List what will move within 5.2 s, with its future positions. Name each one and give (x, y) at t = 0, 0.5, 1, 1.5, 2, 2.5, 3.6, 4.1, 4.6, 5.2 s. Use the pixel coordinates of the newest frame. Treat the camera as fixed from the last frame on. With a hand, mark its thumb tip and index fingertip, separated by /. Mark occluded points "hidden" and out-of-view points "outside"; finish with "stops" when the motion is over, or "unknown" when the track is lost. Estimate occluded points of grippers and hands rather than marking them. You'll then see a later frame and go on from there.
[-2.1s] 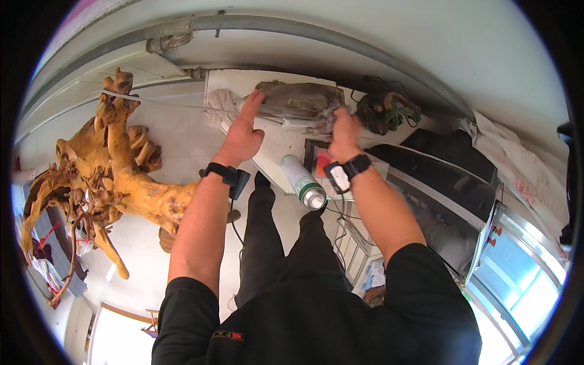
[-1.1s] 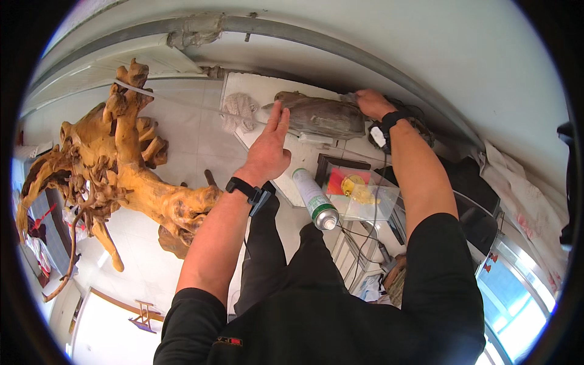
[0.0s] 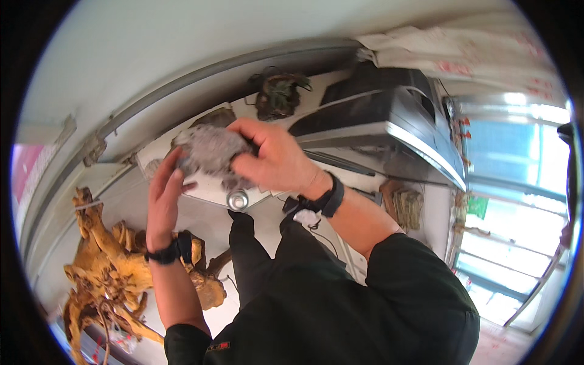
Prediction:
gray cleaning rag: (212, 151) (343, 184) (357, 222) (380, 218) (381, 232) (408, 239) (442, 246) (444, 222) (413, 249) (343, 248)
left hand: (178, 176)/(181, 156) (331, 248)/(335, 210) (294, 249)/(290, 249) (360, 225)/(350, 207) (381, 236)/(381, 219) (408, 238)/(406, 234) (393, 225)/(388, 221) (405, 228)/(400, 224) (414, 246)/(410, 246) (343, 245)/(347, 239)
right hand: (238, 160)/(225, 141) (342, 207)/(354, 181) (366, 212)/(359, 213) (382, 222)/(375, 220) (376, 248)/(384, 234) (406, 248)/(419, 231) (441, 249)/(441, 248) (443, 225)/(441, 223) (411, 256)/(417, 247) (380, 279)/(379, 270)

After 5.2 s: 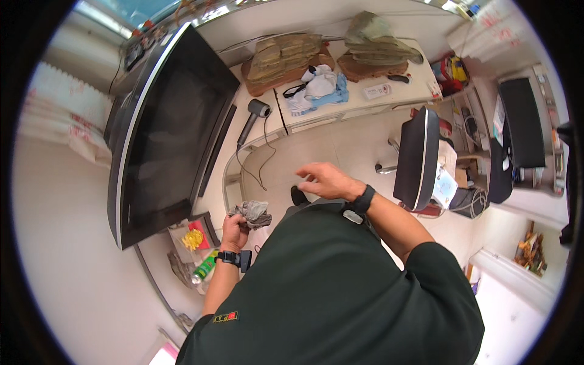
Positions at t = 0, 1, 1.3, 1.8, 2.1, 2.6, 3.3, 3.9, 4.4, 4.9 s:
gray cleaning rag: (253, 214) (280, 268) (274, 235) (265, 207) (264, 203) (288, 192) (288, 197) (310, 134) (263, 138) (256, 132)
blue and white garment: (316, 89) (318, 88) (364, 46) (521, 128) (497, 155) (446, 186) hidden hidden hidden hidden
gray hair dryer: (255, 113) (255, 113) (255, 113) (255, 113) (255, 113) (255, 113) (255, 113) (255, 113) (267, 112) (265, 112)
left hand: (244, 219)/(246, 206) (273, 273)/(272, 264) (263, 238)/(264, 232) (255, 205)/(259, 203) (254, 202)/(258, 200) (274, 196)/(277, 181) (282, 204)/(270, 184) (313, 256)/(309, 257) (340, 264)/(340, 265) (330, 265)/(329, 265)
right hand: (302, 186)/(299, 175) (329, 111)/(328, 109) (402, 43)/(396, 43) unknown

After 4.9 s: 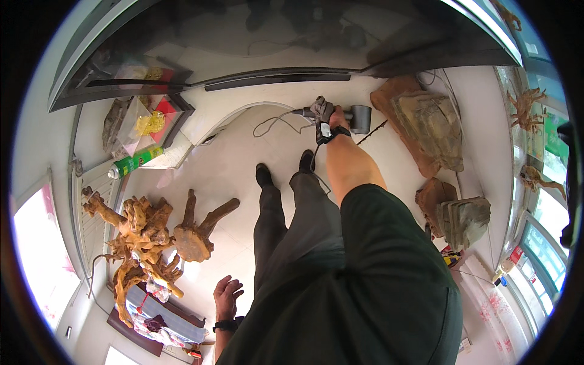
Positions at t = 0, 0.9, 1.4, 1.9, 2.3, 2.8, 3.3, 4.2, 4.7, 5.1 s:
gray cleaning rag: (321, 109) (249, 324) (194, 343) (191, 321) (188, 323) (191, 348) (199, 359) outside outside outside
gray hair dryer: (353, 118) (198, 294) (161, 327) (202, 353) outside outside outside outside outside outside
left hand: (233, 283)/(231, 277) (236, 332)/(204, 289) (188, 342)/(167, 327) (206, 351)/(201, 347) (223, 364)/(224, 363) outside outside outside outside outside
right hand: (341, 102)/(333, 110) (220, 311)/(205, 294) (183, 340)/(177, 330) (187, 324)/(186, 316) (182, 324)/(184, 322) (189, 350)/(192, 348) (200, 361)/(202, 359) outside outside outside

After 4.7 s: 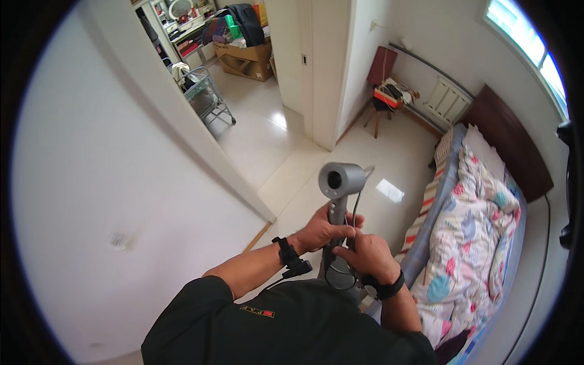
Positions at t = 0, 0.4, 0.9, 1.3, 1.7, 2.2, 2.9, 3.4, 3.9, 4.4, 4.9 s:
gray cleaning rag: (317, 243) (308, 145) (300, 81) (272, 61) (260, 47) hidden hidden hidden hidden hidden (203, 48)
gray hair dryer: (339, 190) (309, 82) (242, 48) (218, 29) (193, 17) (179, 18) (183, 13) (198, 15) (204, 19) (203, 23) (202, 7)
left hand: (351, 230)/(349, 215) (326, 113)/(317, 107) (254, 69)/(250, 67) (229, 47)/(226, 46) (201, 33)/(198, 33) (185, 28)/(183, 28) (181, 21)/(179, 21) (197, 21)/(196, 20) (202, 24)/(201, 24) (200, 28)/(198, 28) (197, 20)/(198, 22)
right hand: (335, 251)/(352, 241) (326, 137)/(336, 130) (287, 76)/(293, 77) (264, 57)/(270, 59) (251, 46)/(256, 47) (260, 57)/(267, 58) (219, 35)/(222, 39) (216, 44)/(218, 47) (203, 46)/(201, 51) (195, 49)/(194, 53) (211, 44)/(210, 48)

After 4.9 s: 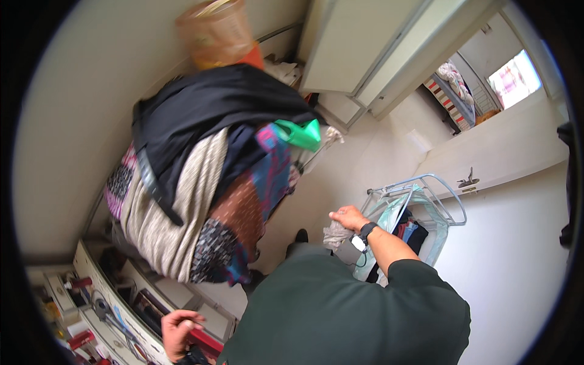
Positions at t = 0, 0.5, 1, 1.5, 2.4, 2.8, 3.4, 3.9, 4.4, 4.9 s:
gray cleaning rag: (336, 237) (377, 161) (422, 131) (440, 113) (506, 62) (505, 14) (521, 42) (551, 85) (508, 85) (473, 88)
left hand: (188, 320)/(192, 312) (381, 165)/(369, 149) (423, 125)/(422, 132) (435, 110)/(435, 114) (427, 81)/(425, 83) (408, 81)/(406, 81) (406, 87)/(405, 89) (440, 89)/(437, 90) (468, 90)/(467, 92) (471, 85)/(474, 92)
right hand: (330, 214)/(337, 217) (387, 153)/(378, 148) (422, 132)/(423, 129) (444, 113)/(448, 110) (505, 63)/(510, 62) unknown

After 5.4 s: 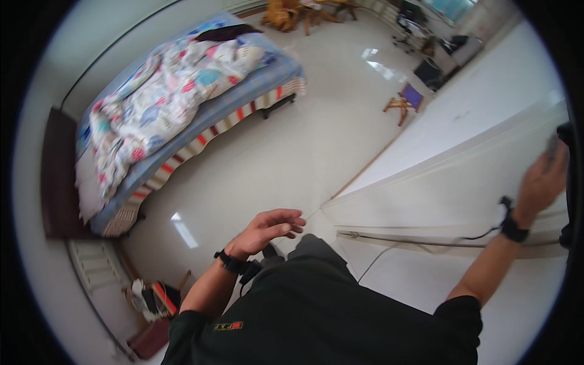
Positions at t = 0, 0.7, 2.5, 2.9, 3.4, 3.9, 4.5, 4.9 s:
gray cleaning rag: (338, 197) (335, 138) (394, 88) (401, 73) (424, 75) (437, 75) (457, 97) (487, 103)
left hand: (289, 226)/(300, 213) (230, 144)/(230, 148) (334, 34)/(333, 35) (355, 27)/(354, 28) (376, 32)/(375, 32) (403, 41)/(402, 41) (455, 67)/(453, 69) (487, 95)/(486, 100)

